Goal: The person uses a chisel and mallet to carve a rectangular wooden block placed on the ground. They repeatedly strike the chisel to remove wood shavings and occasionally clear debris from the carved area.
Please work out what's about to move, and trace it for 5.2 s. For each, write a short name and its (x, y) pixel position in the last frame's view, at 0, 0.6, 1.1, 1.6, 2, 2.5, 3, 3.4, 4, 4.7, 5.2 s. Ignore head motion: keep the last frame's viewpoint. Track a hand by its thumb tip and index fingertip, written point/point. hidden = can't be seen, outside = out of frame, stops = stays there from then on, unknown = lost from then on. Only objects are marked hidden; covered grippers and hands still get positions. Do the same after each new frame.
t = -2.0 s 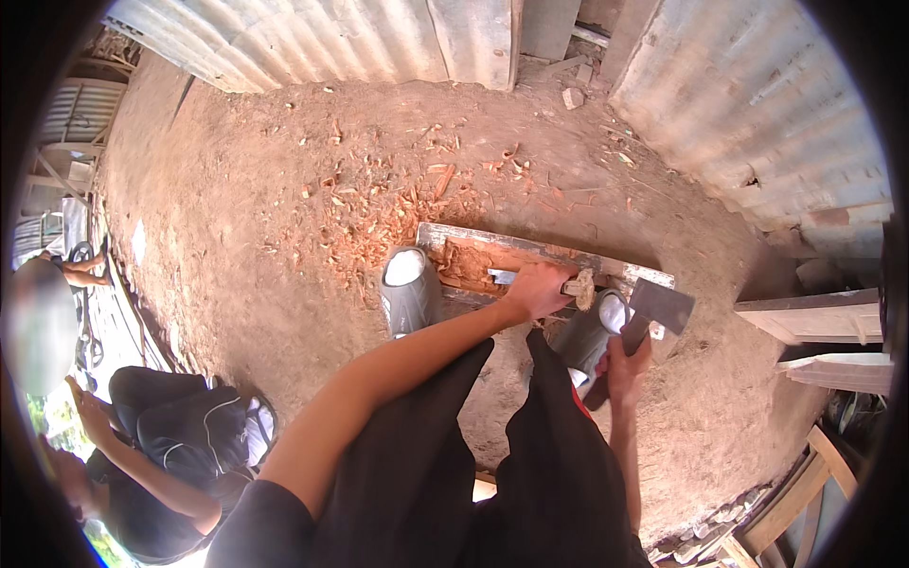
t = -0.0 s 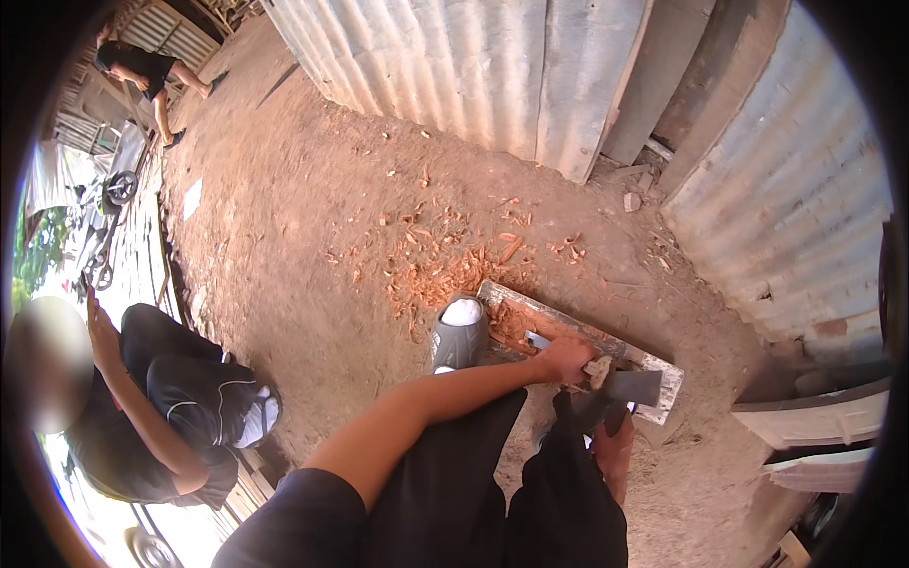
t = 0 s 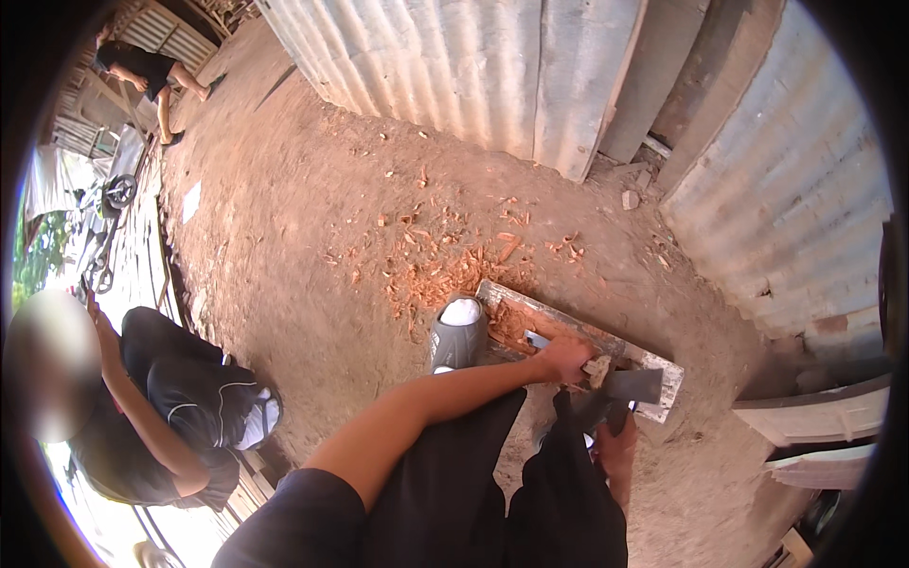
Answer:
hatchet with dark handle: (621, 405) (633, 397) (637, 394) (619, 394) (626, 391) (649, 399) (628, 389) (630, 398) (621, 391) (627, 397) (646, 412)
right hand: (608, 421)/(615, 413) (616, 412)/(624, 402) (615, 411)/(622, 402) (606, 418)/(615, 405) (609, 414)/(616, 402) (625, 418)/(634, 407) (613, 408)/(621, 399) (611, 414)/(625, 400) (607, 406)/(616, 395) (605, 416)/(618, 402) (621, 432)/(630, 421)

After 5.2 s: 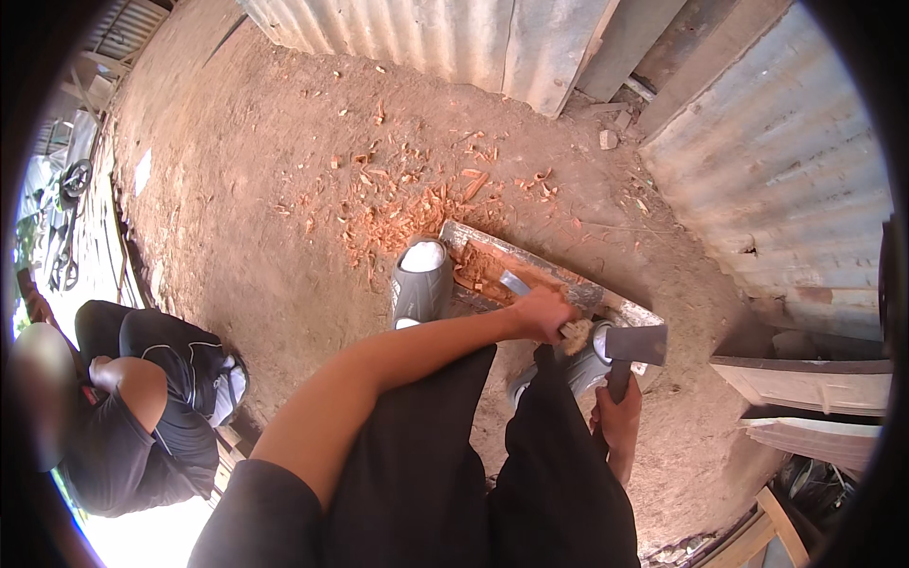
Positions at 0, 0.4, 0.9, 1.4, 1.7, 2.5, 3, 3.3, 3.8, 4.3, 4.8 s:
chisel with frayed wooden handle: (544, 308) (546, 304) (544, 309) (528, 301) (526, 295) (521, 301) (518, 296) (523, 309) (532, 311) (461, 231) (407, 264)
hatchet with dark handle: (623, 368) (631, 376) (619, 365) (606, 349) (595, 342) (626, 351) (610, 359) (625, 383) (593, 363) (586, 345) (585, 347)
left hand: (557, 336)/(562, 322) (571, 320)/(570, 310) (565, 325)/(569, 312) (549, 319)/(554, 305) (549, 313)/(557, 292) (540, 320)/(549, 301) (535, 321)/(549, 305) (529, 333)/(544, 317) (542, 334)/(553, 320) (486, 233)/(481, 234) (422, 255)/(419, 260)
right hand: (599, 389)/(607, 377) (605, 393)/(613, 381) (592, 373)/(599, 363) (590, 365)/(598, 354) (581, 360)/(590, 349) (594, 364)/(601, 355) (588, 380)/(594, 366) (601, 397)/(606, 384) (573, 386)/(575, 373) (567, 367)/(567, 352) (566, 369)/(566, 357)

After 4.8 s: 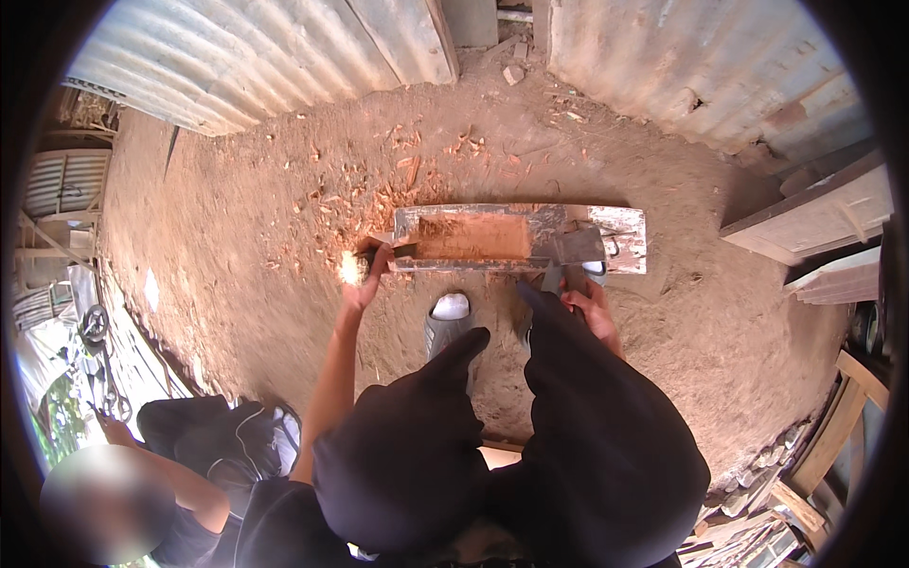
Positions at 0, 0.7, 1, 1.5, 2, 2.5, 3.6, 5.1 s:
chisel with frayed wooden handle: (378, 258) (399, 260) (408, 253) (406, 231) (390, 244) (386, 265) (374, 265) (384, 258)
left hand: (386, 245)/(387, 251) (414, 257)/(410, 260) (424, 246)/(419, 249) (420, 223)/(418, 229) (418, 233)/(415, 244) (391, 247)/(397, 263) (382, 249)/(385, 262) (397, 242)/(400, 248)

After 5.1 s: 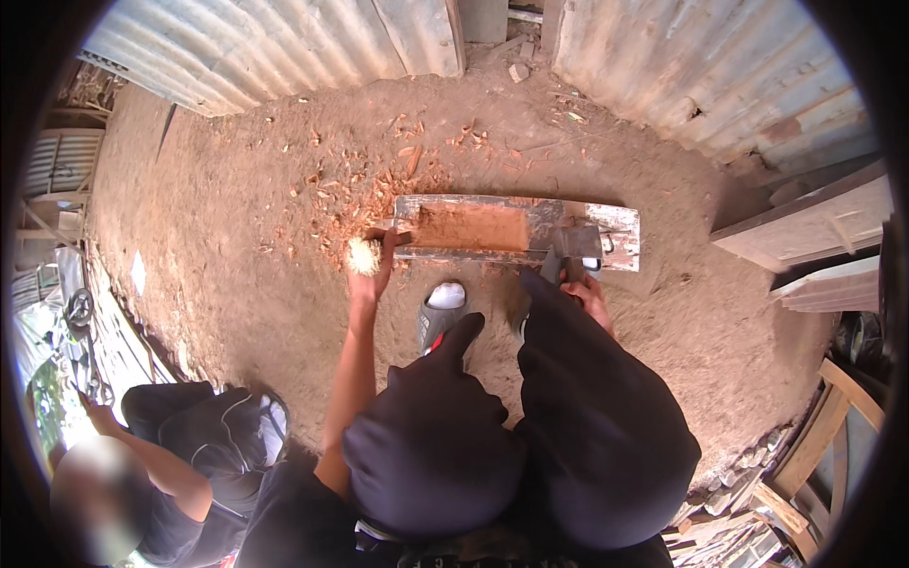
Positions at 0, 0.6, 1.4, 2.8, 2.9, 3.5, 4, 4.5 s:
chisel with frayed wooden handle: (381, 247) (388, 235) (335, 252) (529, 254) (529, 253) (540, 247) (536, 244) (533, 241)
hatchet with dark handle: (575, 261) (574, 261) (572, 260) (642, 273) (638, 270) (654, 255) (670, 253) (662, 249)
left hand: (395, 232)/(397, 238) (398, 222)/(400, 225) (346, 237)/(348, 243) (550, 276)/(560, 250) (552, 274)/(562, 251) (569, 256)/(566, 244) (567, 247)/(563, 237) (562, 240)/(559, 234)
right hand: (567, 287)/(565, 274) (566, 284)/(565, 273) (566, 284)/(562, 273) (617, 283)/(623, 272) (625, 274)/(624, 270) (638, 257)/(633, 253) (656, 250)/(653, 245) (661, 244)/(647, 243)

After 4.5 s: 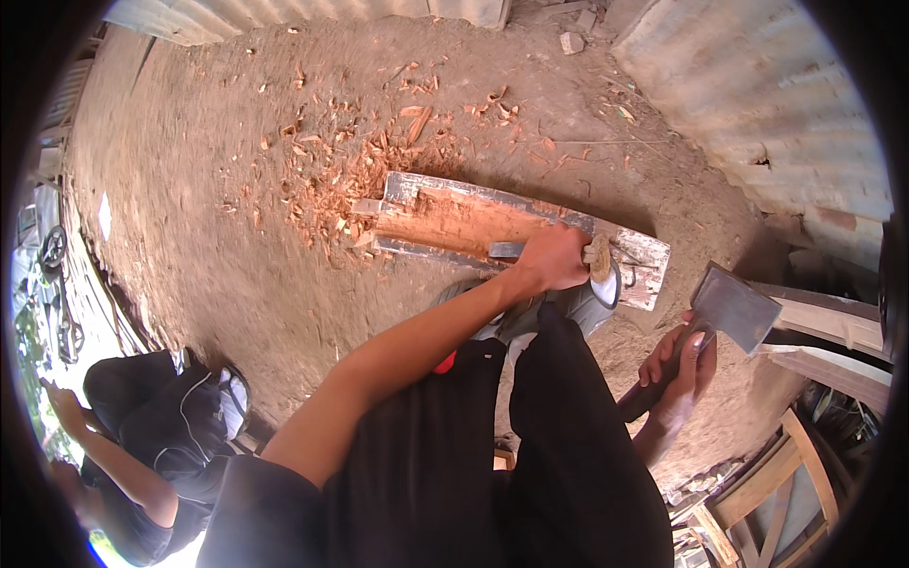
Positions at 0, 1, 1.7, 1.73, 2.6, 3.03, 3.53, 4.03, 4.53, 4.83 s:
hatchet with dark handle: (702, 331) (675, 311) (646, 297) (629, 294) (655, 297) (628, 306) (653, 307) (631, 295) (629, 299) (672, 296)
left hand: (585, 264)/(581, 252) (570, 250)/(572, 239) (574, 256)/(574, 244) (573, 256)/(574, 244) (572, 269)/(576, 254) (572, 265)/(574, 253) (571, 260)/(572, 246) stops
right hand: (705, 330)/(685, 313) (665, 298)/(648, 294) (652, 290)/(635, 293) (634, 290)/(622, 295) (645, 289)/(627, 294) (631, 300)/(617, 307) (642, 292)/(624, 301) (628, 291)/(616, 301) (622, 290)/(608, 300) (678, 288)/(656, 293)

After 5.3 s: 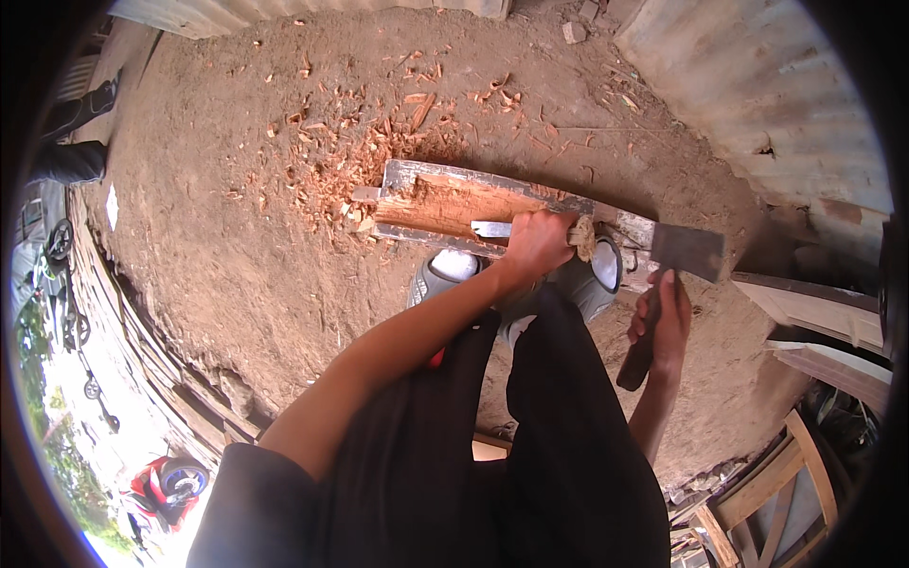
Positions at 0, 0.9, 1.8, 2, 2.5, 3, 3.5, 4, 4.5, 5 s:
chisel with frayed wooden handle: (533, 233) (530, 230) (522, 234) (526, 234) (517, 234) (512, 234) (510, 233) (507, 230) (502, 238) (509, 238)
hatchet with dark handle: (669, 281) (670, 278) (623, 278) (660, 281) (606, 289) (609, 284) (608, 275) (620, 275) (636, 315) (648, 215)
left hand: (566, 243)/(567, 227) (561, 237)/(561, 223) (559, 248)/(562, 227) (560, 245)/(560, 229) (555, 250)/(553, 233) (551, 247)/(548, 233) (542, 250)/(545, 231) (538, 242)/(540, 226) (536, 256)/(539, 237) (543, 259)/(547, 240)
right hand: (669, 270)/(647, 279) (651, 266)/(640, 282) (614, 278)/(611, 289) (640, 268)/(626, 282) (606, 285)/(602, 301) (598, 285)/(593, 299) (596, 277)/(593, 289) (611, 272)/(603, 283) (619, 312)/(623, 311) (638, 221)/(647, 208)

